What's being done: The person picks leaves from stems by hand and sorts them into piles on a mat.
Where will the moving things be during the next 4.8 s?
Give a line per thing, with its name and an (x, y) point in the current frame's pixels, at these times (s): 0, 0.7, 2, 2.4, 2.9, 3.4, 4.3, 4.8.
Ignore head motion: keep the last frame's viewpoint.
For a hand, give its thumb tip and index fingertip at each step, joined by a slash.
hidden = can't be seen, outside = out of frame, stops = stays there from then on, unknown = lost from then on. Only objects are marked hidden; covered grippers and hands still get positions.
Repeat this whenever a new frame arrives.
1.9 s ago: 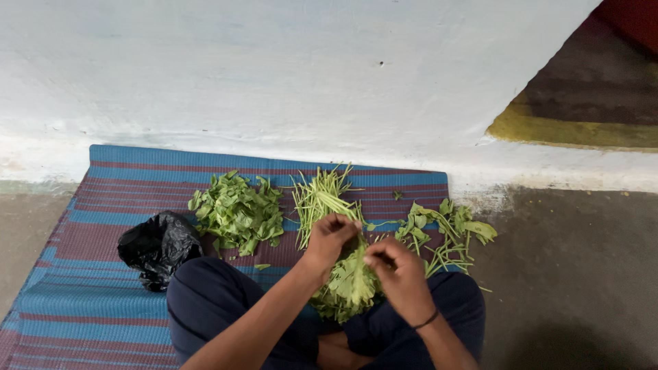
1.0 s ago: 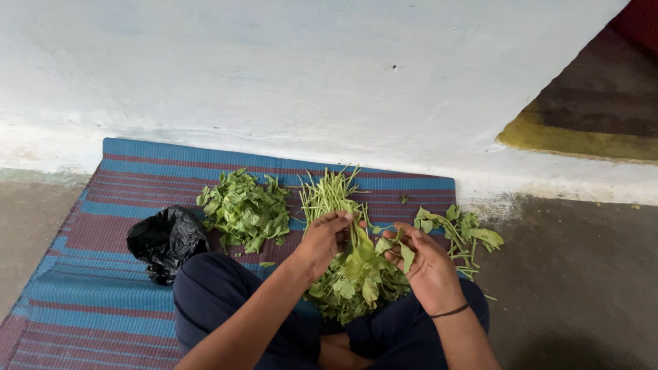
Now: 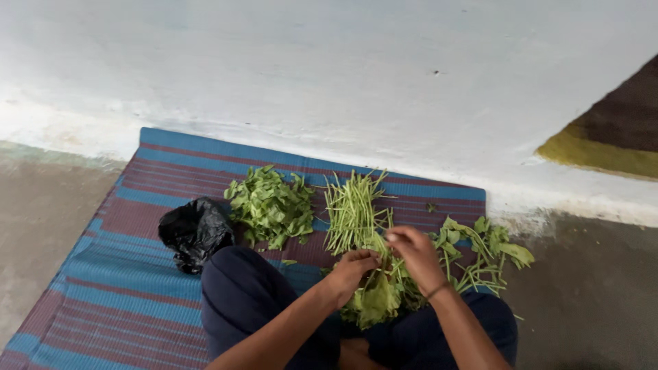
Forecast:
leafy green stalk bunch: (380, 283) (401, 256) (390, 241) (360, 244) (371, 253) (361, 245) (357, 239) (358, 240)
broad dark green leaf: hidden hidden hidden hidden (416, 278) (417, 286) (432, 260) (430, 264)
left hand: (376, 258)/(382, 263) (392, 263)/(387, 262) (387, 244)/(395, 247) (381, 242)/(376, 224) (397, 229)/(390, 237) (381, 213)/(385, 219) (374, 205)/(370, 217) (376, 211)/(386, 209)
right hand: (386, 238)/(381, 233) (410, 254)/(406, 247) (469, 236)/(466, 233) (476, 237)/(468, 226) (427, 251)/(412, 244) (429, 265)/(411, 254) (444, 257)/(440, 242) (439, 261)/(439, 242)

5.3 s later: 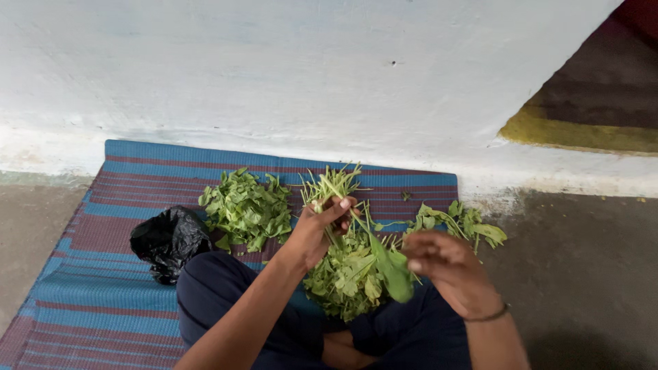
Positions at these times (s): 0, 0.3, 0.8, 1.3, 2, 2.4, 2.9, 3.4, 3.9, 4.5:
leafy green stalk bunch: (328, 231) (328, 230) (325, 229) (338, 233) (340, 238) (342, 240) (297, 194) (319, 246) (333, 252) (329, 233)
broad dark green leaf: (393, 272) (398, 251) (394, 248) (388, 270) (372, 287) (370, 291) (388, 317) (368, 233) (279, 239) (279, 239)
left hand: (348, 203)/(353, 206) (349, 200)/(350, 207) (340, 195)/(344, 203) (362, 205)/(360, 219) (359, 214)/(367, 215) (362, 216)/(369, 215) (311, 164)/(317, 165) (331, 219)/(339, 218) (344, 234)/(351, 235) (342, 213)/(345, 210)
right hand: (408, 261)/(404, 240) (405, 245)/(401, 227) (412, 239)/(408, 222) (394, 247)/(379, 243) (366, 267)/(364, 269) (367, 273)/(363, 275) (374, 296)/(372, 295) (393, 213)/(380, 205) (286, 172)/(292, 158) (361, 216)/(352, 224)

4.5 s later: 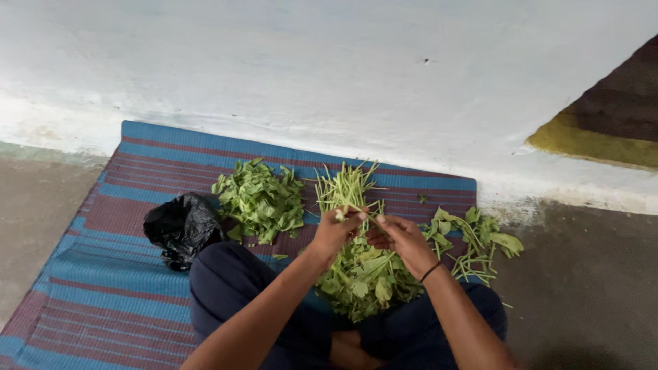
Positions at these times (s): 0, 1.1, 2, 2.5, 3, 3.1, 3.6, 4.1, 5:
leafy green stalk bunch: (347, 234) (368, 267) (350, 245) (373, 255) (373, 257) (370, 254) (372, 252) (381, 252) (350, 260)
thin green stem piece: hidden hidden hidden (378, 231) (430, 210) (424, 215) (384, 193) hidden hidden
left hand: (362, 215)/(365, 212) (372, 263)/(368, 263) (353, 227)/(354, 223) (374, 230)/(373, 227) (373, 229)/(377, 223) (368, 226)/(373, 220) (370, 226)/(373, 223) (378, 227)/(378, 221) (342, 235)/(339, 235)
right hand: (381, 219)/(371, 226) (385, 264)/(381, 259) (394, 220)/(399, 213) (379, 243)/(375, 245) (433, 215)/(425, 211) (425, 223)/(420, 222) (403, 216)/(402, 212) (395, 244)/(388, 242) (401, 268)/(403, 274)

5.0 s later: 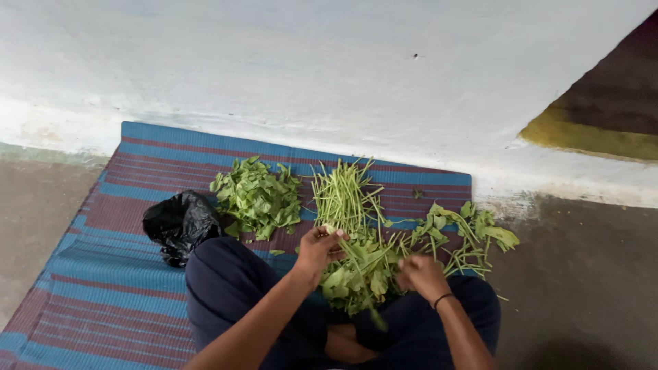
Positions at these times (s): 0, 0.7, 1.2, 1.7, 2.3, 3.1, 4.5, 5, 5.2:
leafy green stalk bunch: (347, 255) (351, 259) (346, 258) (363, 250) (362, 261) (328, 245) (352, 261) (349, 263) (343, 263)
left hand: (339, 231)/(336, 230) (348, 243)/(348, 244) (346, 243)/(345, 243) (357, 231)/(354, 236) (353, 248)/(348, 254) (328, 238)/(326, 234) (347, 267)/(348, 264) (342, 250)/(345, 248) (344, 249)/(343, 254)
right hand: (399, 263)/(401, 269) (358, 250)/(359, 246) (355, 247)/(355, 241) (379, 225)/(378, 222) (381, 230)/(378, 229) (429, 227)/(427, 226) (373, 252)/(368, 257) (357, 250)/(357, 247) (347, 253)/(350, 253)

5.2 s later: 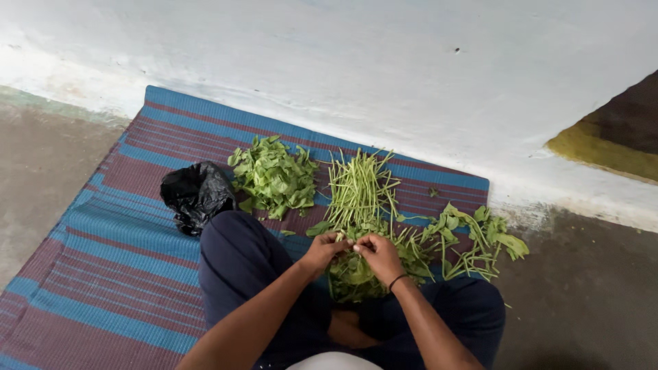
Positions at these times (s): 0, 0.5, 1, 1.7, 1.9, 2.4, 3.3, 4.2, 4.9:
leafy green stalk bunch: (349, 255) (345, 252) (349, 252) (341, 240) (332, 228) (352, 235) (344, 229) (365, 238) (363, 237)
left hand: (351, 241)/(350, 246) (347, 235)/(348, 240) (351, 231)/(351, 234) (341, 224)/(344, 226) (333, 214)/(335, 217) (356, 219)/(357, 223) (351, 217)/(338, 207) (358, 221)/(357, 217) (360, 224)/(357, 219)
right hand: (355, 245)/(357, 246) (353, 239)/(355, 239) (357, 242)/(360, 238) (376, 243)/(378, 240) (395, 246)/(398, 242) (379, 247)/(384, 234) (404, 255)/(403, 253) (389, 239)/(382, 234) (375, 242)/(368, 245)

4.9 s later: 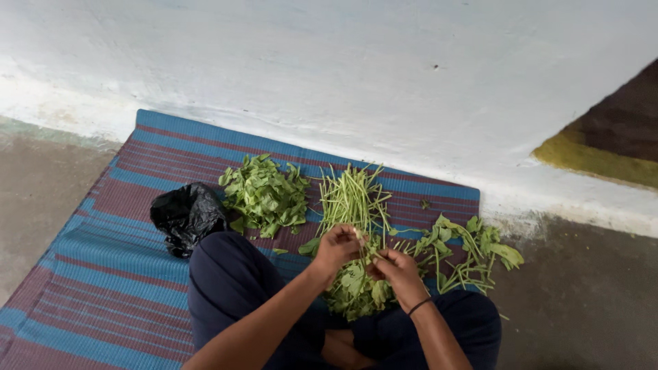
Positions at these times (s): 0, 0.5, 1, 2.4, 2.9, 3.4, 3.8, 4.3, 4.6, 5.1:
leafy green stalk bunch: (364, 253) (362, 239) (356, 264) (376, 267) (379, 263) (352, 236) (376, 253) (371, 253) (367, 259) (342, 236)
left hand: (360, 240)/(357, 234) (353, 224)/(350, 217) (342, 250)/(344, 243) (371, 256)/(372, 260) (370, 251)/(372, 258) (357, 233)/(357, 235) (383, 255)/(381, 255) (377, 253)/(372, 251) (370, 256)/(365, 255) (348, 228)/(342, 235)
right hand: (376, 257)/(369, 260) (404, 264)/(403, 260) (367, 206)/(367, 197) (393, 256)/(392, 254) (402, 251)/(401, 252) (413, 256)/(410, 252) (398, 256)/(394, 255) (379, 261)/(380, 261) (373, 265)/(372, 267) (362, 298)/(362, 297)

